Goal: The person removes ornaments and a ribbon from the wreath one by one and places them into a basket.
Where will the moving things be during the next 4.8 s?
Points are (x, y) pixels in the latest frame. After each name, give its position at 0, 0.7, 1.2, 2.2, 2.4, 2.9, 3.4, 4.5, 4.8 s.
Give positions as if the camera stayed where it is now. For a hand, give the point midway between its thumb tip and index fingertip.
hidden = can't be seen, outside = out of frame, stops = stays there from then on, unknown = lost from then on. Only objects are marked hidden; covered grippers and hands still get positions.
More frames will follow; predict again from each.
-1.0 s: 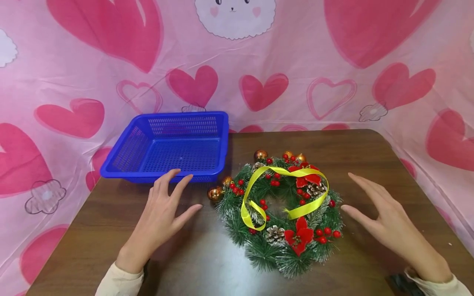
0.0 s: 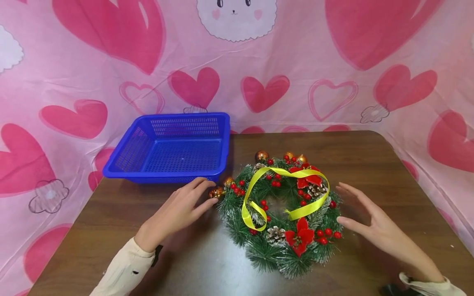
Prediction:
shiny copper ball ornament: (217, 194) (217, 195) (215, 196) (220, 197) (219, 196) (215, 191) (201, 176) (185, 156) (180, 154)
left hand: (216, 194) (216, 196) (217, 197) (223, 199) (223, 198) (217, 193) (202, 179) (183, 157) (178, 154)

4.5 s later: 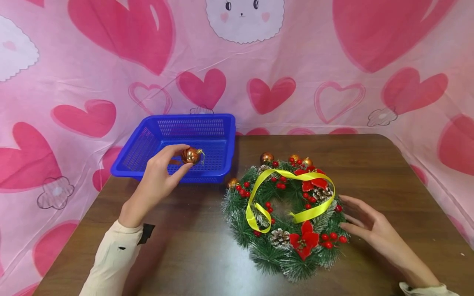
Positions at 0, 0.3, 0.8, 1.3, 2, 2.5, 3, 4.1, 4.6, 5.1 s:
shiny copper ball ornament: (191, 155) (186, 153) (182, 156) (156, 161) stops
left hand: (189, 157) (184, 154) (180, 156) (178, 158) (186, 163) (201, 176) (220, 192) (231, 184) (232, 186) (231, 191)

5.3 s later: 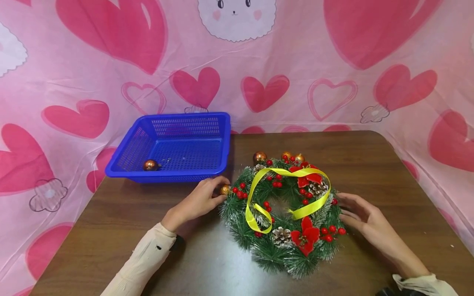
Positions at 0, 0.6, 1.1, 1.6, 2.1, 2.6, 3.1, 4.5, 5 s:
gold glitter ball ornament: (225, 190) (224, 190) (223, 187) (221, 185) (221, 183) (225, 183) (229, 183) (239, 175) (240, 172)
left hand: (228, 192) (228, 190) (226, 187) (225, 187) (225, 185) (230, 185) (233, 184) (247, 176) (247, 173)

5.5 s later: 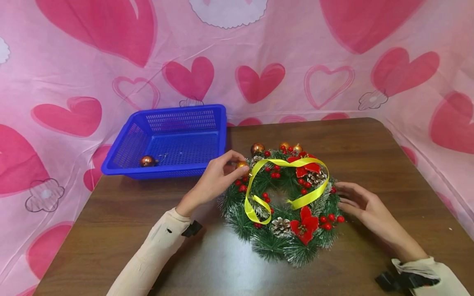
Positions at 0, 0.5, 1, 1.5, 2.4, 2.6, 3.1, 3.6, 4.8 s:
gold glitter ball ornament: (241, 166) (240, 164) (231, 157) (222, 151) (210, 147) (204, 148) (190, 148) (177, 147) (159, 148)
left hand: (248, 167) (243, 163) (234, 157) (223, 151) (211, 146) (205, 147) (190, 148) (176, 146) (158, 147)

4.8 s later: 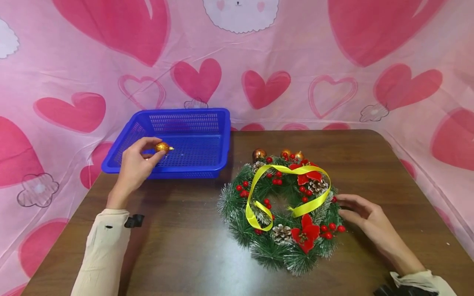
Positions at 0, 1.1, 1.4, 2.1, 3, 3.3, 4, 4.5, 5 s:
left hand: (161, 147) (170, 148) (176, 148) (189, 151) (213, 150) (225, 143) (251, 139) (260, 140) (262, 144)

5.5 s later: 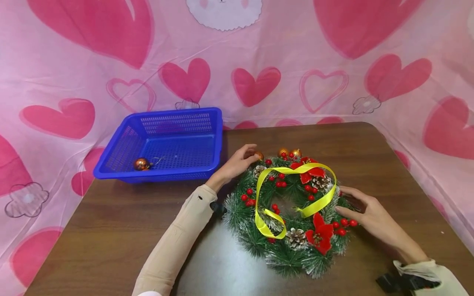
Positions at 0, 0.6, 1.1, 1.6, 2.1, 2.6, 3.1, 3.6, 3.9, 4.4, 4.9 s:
shiny copper ball ornament: (258, 157) (257, 156) (256, 156) (256, 152) (258, 151) (258, 149) (256, 145) (254, 140) (253, 138) (238, 128) (225, 129)
left hand: (258, 151) (260, 154) (258, 154) (258, 149) (260, 148) (260, 146) (258, 141) (256, 136) (255, 133) (240, 123) (227, 125)

